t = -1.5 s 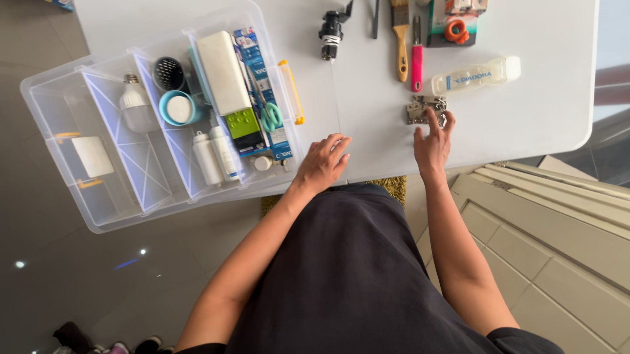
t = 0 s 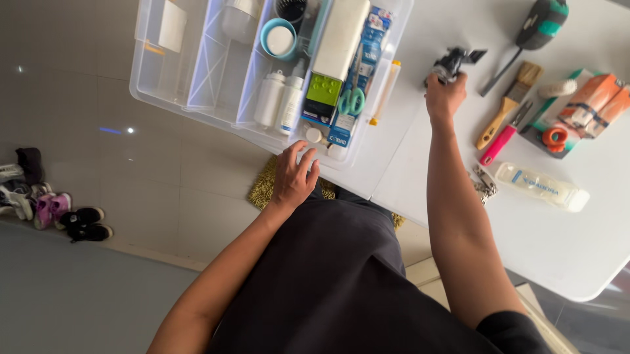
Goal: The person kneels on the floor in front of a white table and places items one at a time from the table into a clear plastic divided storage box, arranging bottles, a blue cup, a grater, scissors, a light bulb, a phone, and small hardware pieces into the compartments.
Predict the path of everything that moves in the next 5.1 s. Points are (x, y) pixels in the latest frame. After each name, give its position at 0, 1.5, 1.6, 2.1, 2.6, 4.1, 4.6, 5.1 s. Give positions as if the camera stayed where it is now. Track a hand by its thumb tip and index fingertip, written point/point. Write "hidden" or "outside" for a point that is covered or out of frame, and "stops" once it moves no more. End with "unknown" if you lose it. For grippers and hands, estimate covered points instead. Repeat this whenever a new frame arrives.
black phone holder mount: (452, 64) (208, 75) (216, 82) (228, 92) (235, 92) stops
small metal hinge: hidden hidden hidden hidden hidden (464, 182) (398, 172) (293, 133)
left hand: (318, 163)/(315, 150) (213, 96)/(208, 94) (222, 99)/(217, 97) (235, 110)/(229, 103) (227, 92)/(230, 84) (346, 202)/(350, 195) (319, 190)/(323, 182) (210, 111)/(209, 103)
right hand: (433, 76)/(448, 75) (205, 92)/(219, 85) (208, 93)/(220, 87) (211, 91)/(223, 80) (262, 100)/(273, 92) (453, 188)/(468, 180) (392, 177)/(402, 171) (286, 140)/(292, 130)

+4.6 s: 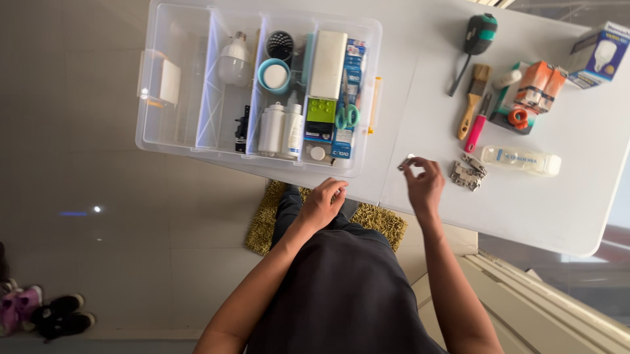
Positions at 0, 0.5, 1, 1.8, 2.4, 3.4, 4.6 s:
clear plastic divided storage box: (259, 87) (259, 87) (276, 92) (280, 72) (283, 78) (294, 69) (294, 69)
small metal hinge: (407, 163) (308, 144) (304, 134) (198, 113) hidden hidden hidden
small metal hinge: (461, 174) (461, 174) (461, 174) (461, 174) (461, 174) (461, 174) (406, 154)
left hand: (345, 191)/(346, 184) (228, 140)/(226, 132) (142, 129)/(137, 125) (150, 141)/(145, 138) (144, 146)/(140, 140) (206, 122)/(208, 115) (350, 160)/(350, 154)
right hand: (404, 167)/(411, 161) (307, 152)/(311, 141) (304, 139)/(308, 131) (201, 122)/(198, 108) (210, 135)/(210, 136) (287, 141)/(292, 135) (406, 153)/(411, 145)

